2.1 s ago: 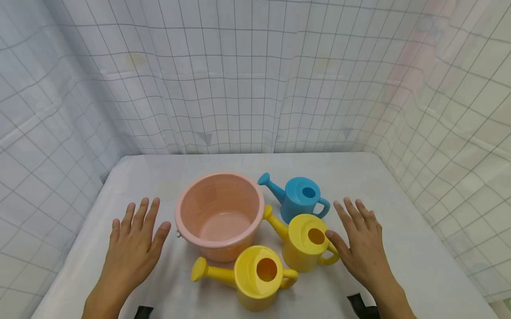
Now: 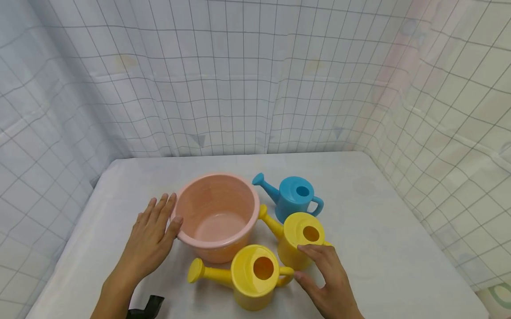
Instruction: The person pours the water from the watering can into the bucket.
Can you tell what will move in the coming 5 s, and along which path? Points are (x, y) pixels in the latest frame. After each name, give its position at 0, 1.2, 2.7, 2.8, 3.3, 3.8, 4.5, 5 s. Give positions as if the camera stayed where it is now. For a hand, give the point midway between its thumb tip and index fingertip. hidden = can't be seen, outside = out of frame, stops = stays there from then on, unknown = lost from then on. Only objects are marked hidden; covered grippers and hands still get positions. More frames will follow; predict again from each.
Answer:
yellow watering can: (254, 277) (254, 276) (253, 277) (253, 277) (252, 278) (253, 280) (260, 278) (269, 268)
right hand: (287, 259) (271, 269) (270, 273) (270, 273) (271, 273) (273, 275) (283, 268) (294, 255)

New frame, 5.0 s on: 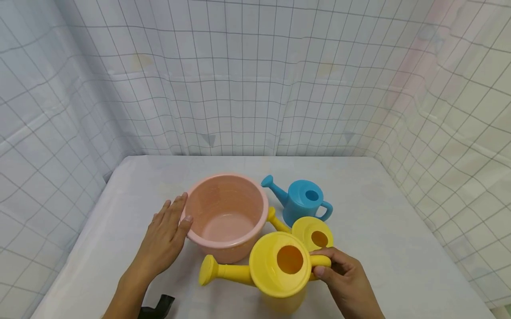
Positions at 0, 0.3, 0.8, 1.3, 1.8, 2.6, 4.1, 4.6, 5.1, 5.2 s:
yellow watering can: (279, 272) (286, 257) (297, 230) (299, 203) (298, 189) (295, 180) (294, 173) stops
right hand: (303, 259) (311, 245) (322, 217) (323, 193) (318, 179) (310, 164) (302, 153) unknown

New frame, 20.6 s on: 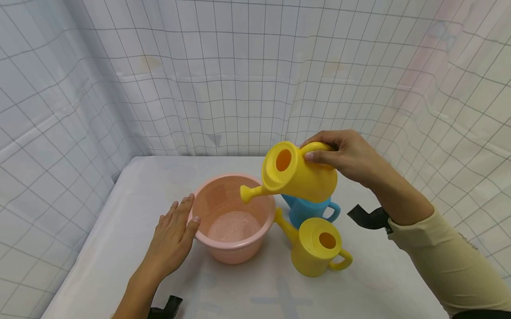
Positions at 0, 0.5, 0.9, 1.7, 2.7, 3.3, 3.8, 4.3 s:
right hand: (294, 153) (294, 153) (293, 154) (292, 154) (291, 153) (289, 153) (287, 155) (284, 156)

